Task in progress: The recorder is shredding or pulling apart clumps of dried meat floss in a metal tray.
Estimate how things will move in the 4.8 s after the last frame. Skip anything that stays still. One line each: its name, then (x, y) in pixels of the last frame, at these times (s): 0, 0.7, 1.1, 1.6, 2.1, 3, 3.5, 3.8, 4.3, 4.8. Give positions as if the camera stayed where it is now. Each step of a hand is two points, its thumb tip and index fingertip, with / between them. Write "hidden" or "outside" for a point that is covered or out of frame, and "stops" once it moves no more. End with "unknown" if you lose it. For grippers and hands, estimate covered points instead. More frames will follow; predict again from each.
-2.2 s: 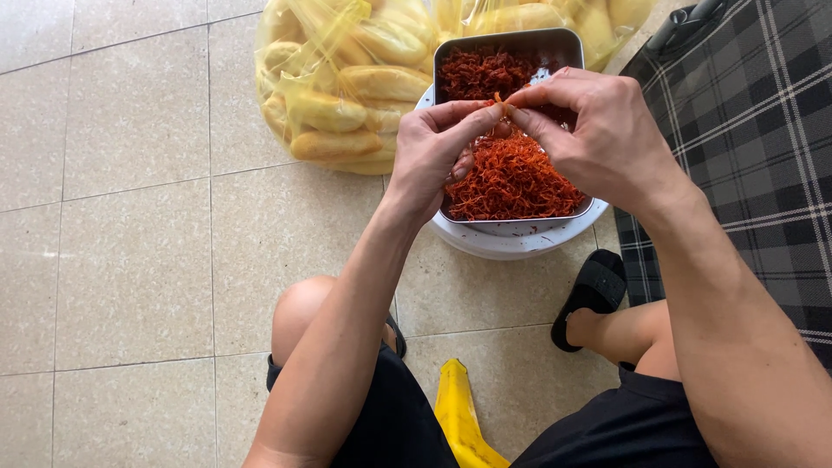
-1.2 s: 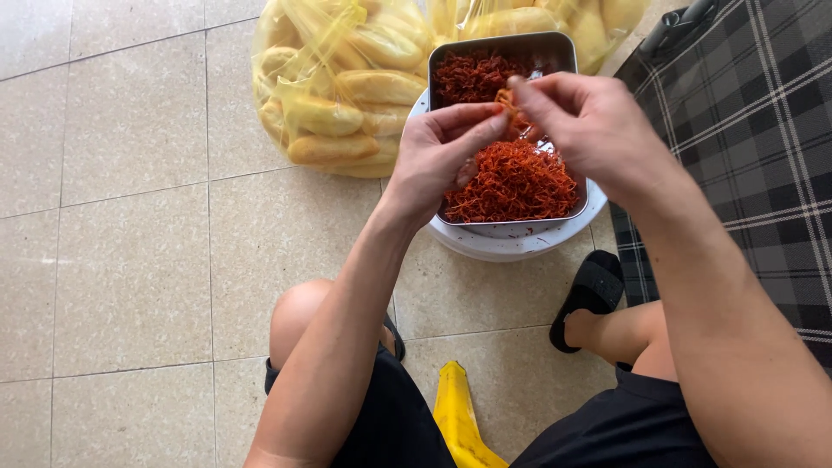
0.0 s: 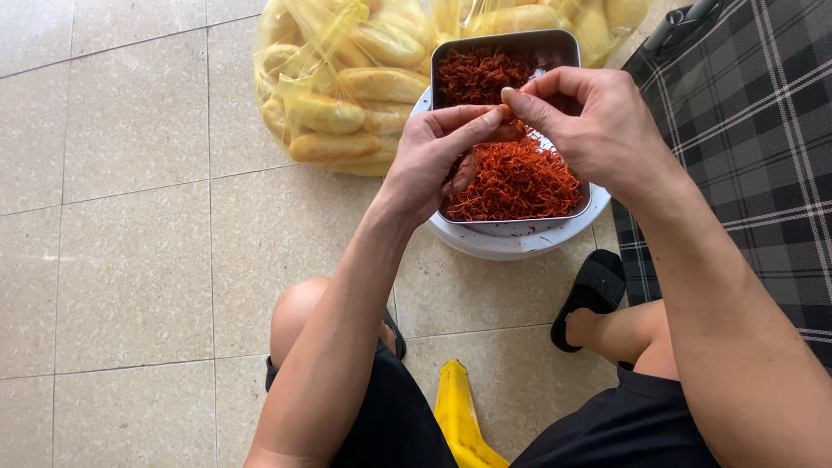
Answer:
clump of red dried meat floss: (506, 117) (496, 97) (502, 106) (503, 120) (526, 299) (484, 157) (500, 117) (492, 117) (495, 120) (489, 113)
left hand: (488, 114)/(506, 113) (474, 99)/(489, 96) (482, 110)/(495, 102) (493, 127)/(499, 124) (523, 299)/(524, 291) (472, 162)/(478, 153) (488, 125)/(494, 118) (479, 113)/(486, 108) (492, 124)/(498, 111) (478, 110)/(484, 103)
right hand: (512, 98)/(515, 108) (551, 68)/(539, 76) (516, 102)/(514, 101) (510, 114)/(513, 116) (531, 288)/(538, 294) (496, 157)/(493, 150) (511, 108)/(506, 115) (583, 70)/(564, 77) (499, 113)/(503, 111) (543, 65)/(532, 69)

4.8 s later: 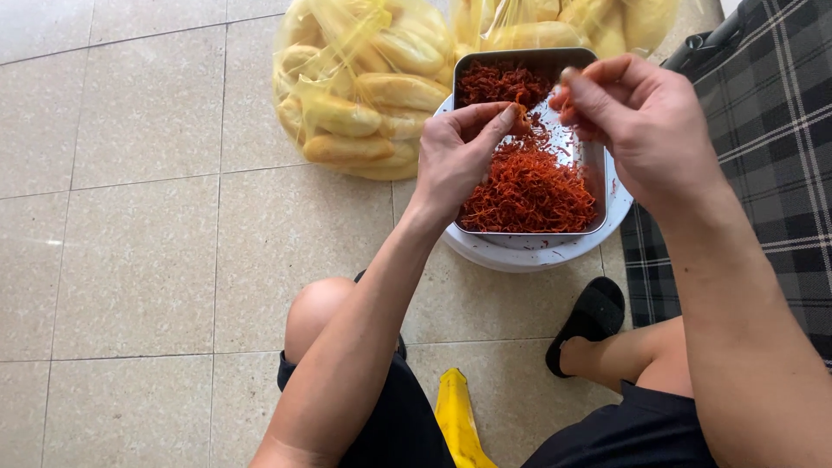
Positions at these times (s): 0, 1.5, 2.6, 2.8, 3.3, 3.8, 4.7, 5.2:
clump of red dried meat floss: (519, 116) (474, 158) (485, 152) (530, 122) (527, 133) (467, 151) (467, 150) (475, 148)
left hand: (509, 112)/(513, 107) (448, 98)/(501, 102) (498, 108)/(518, 101) (513, 126)/(529, 118) (511, 128)/(524, 127) (457, 95)/(491, 101) (456, 94)/(494, 96) (454, 94)/(496, 96)
right hand: (584, 69)/(571, 73) (540, 115)/(531, 99) (534, 113)/(539, 116) (544, 104)/(547, 109) (534, 115)/(538, 112) (545, 139)/(533, 122) (567, 174)/(542, 143) (510, 146)/(510, 130)

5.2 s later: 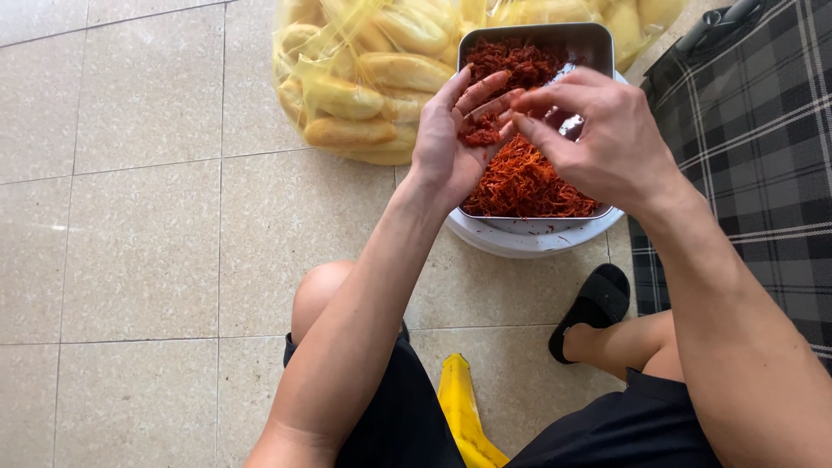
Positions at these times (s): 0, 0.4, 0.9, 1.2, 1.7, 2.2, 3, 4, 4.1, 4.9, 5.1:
clump of red dried meat floss: (481, 130) (521, 91) (524, 83) (518, 86) (518, 94) (521, 96) (525, 92) (524, 95) (527, 94) stops
left hand: (459, 73)/(504, 74) (503, 84)/(519, 75) (493, 70)/(515, 69) (490, 89)/(499, 70) (507, 103)/(512, 74) (500, 101)/(510, 80) (500, 93)/(512, 78) (501, 93)/(510, 76) (506, 94)/(514, 76) (516, 99)/(517, 78) (520, 102)/(522, 79)
right hand: (518, 127)/(517, 110) (530, 106)/(529, 97) (556, 77)/(556, 67) (568, 65)/(563, 67) (530, 95)/(539, 84) (577, 55)/(571, 75) (565, 67)/(566, 91) (563, 86)/(568, 61) (550, 94)/(548, 77) (558, 82)/(564, 76) (554, 77)/(561, 85)

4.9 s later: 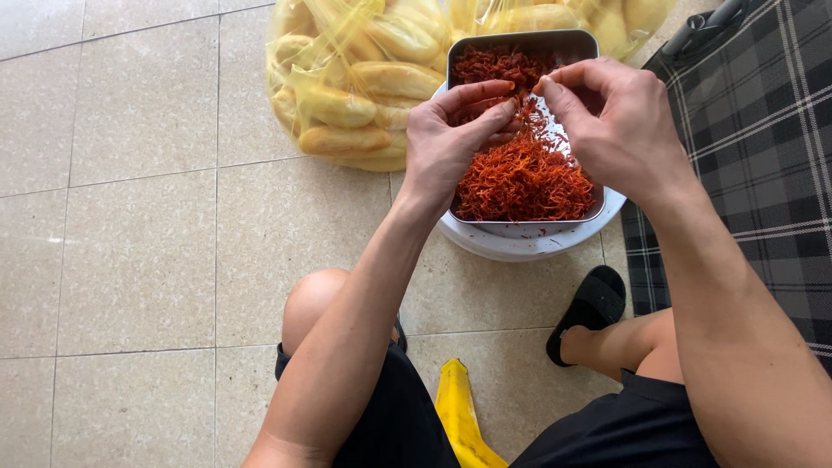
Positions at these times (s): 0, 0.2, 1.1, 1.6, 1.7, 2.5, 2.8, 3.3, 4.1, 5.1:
left hand: (504, 103)/(505, 83) (508, 106)/(510, 83) (493, 96)/(505, 84) (504, 104)/(514, 87) (503, 103)/(514, 83) (500, 100)/(506, 80) (498, 103)/(514, 81) (512, 118)/(511, 62) (503, 101)/(518, 97) (497, 103)/(506, 101)
right hand: (544, 85)/(550, 80) (540, 81)/(548, 88) (528, 101)/(532, 97) (536, 85)/(538, 95) (537, 82)/(540, 85) (559, 66)/(557, 76) (537, 98)/(534, 90) stops

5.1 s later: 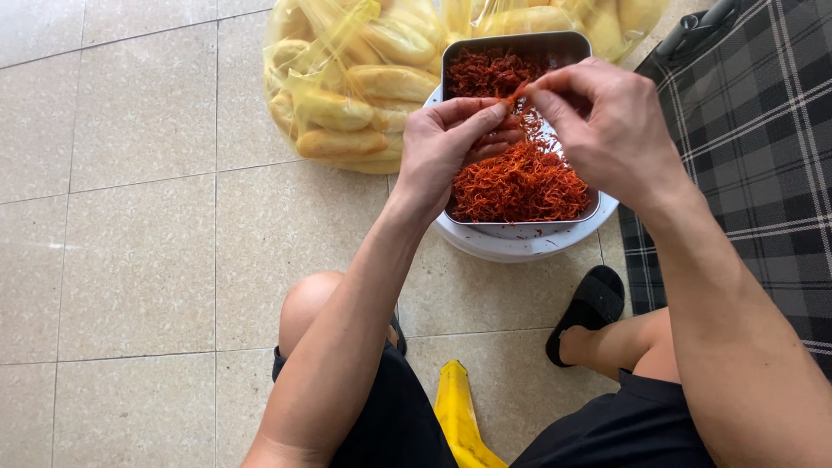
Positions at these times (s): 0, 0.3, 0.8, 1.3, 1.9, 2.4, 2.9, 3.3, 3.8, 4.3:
clump of red dried meat floss: (512, 100) (500, 100) (508, 101) (517, 108) (504, 104) (511, 131) (531, 229) (542, 224) (549, 203) (523, 184)
left hand: (493, 106)/(502, 104) (483, 101)/(495, 96) (486, 99)/(502, 99) (497, 109)/(509, 104) (487, 102)/(499, 100) (505, 124)/(499, 124) (526, 213)/(531, 220) (537, 212)/(542, 221) (542, 198)/(551, 207) (512, 185)/(524, 186)
right hand: (535, 98)/(535, 94) (542, 89)/(547, 81) (539, 91)/(539, 81) (538, 93)/(538, 83) (542, 92)/(543, 83) (544, 150)/(549, 144) (560, 249)/(561, 239) (564, 257)/(566, 247) (558, 208)/(558, 199) (529, 189)/(526, 162)

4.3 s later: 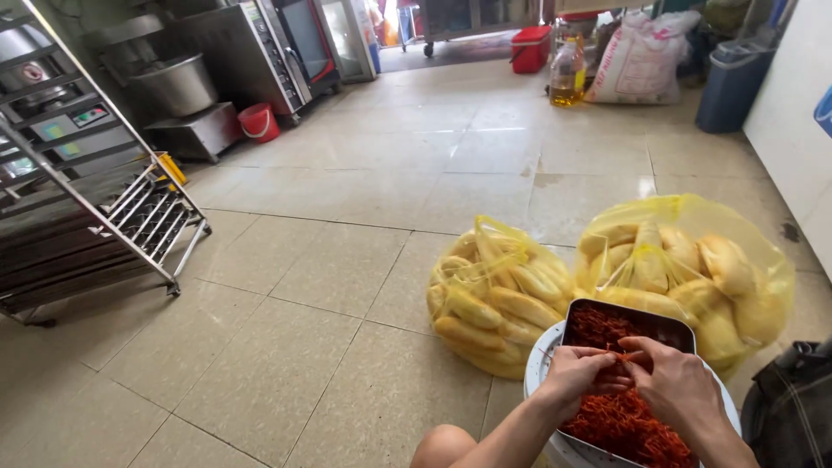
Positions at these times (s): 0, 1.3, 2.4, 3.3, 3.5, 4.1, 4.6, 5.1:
clump of red dried meat floss: (620, 356) (602, 281) (596, 264) (558, 223) (538, 204) (595, 269) (601, 275) (600, 280)
left hand: (609, 354)/(620, 358) (596, 279)/(605, 282) (585, 264)/(595, 266) (534, 222)/(546, 219) (520, 205)/(535, 202) (581, 262)/(594, 264) (585, 267)/(595, 270) (597, 279)/(603, 279)
right hand: (627, 361)/(626, 338) (613, 287)/(614, 275) (604, 262)/(610, 256) (589, 225)/(580, 213) (564, 206)/(565, 203) (620, 272)/(628, 273) (619, 289)/(619, 279) (610, 287)/(613, 282)

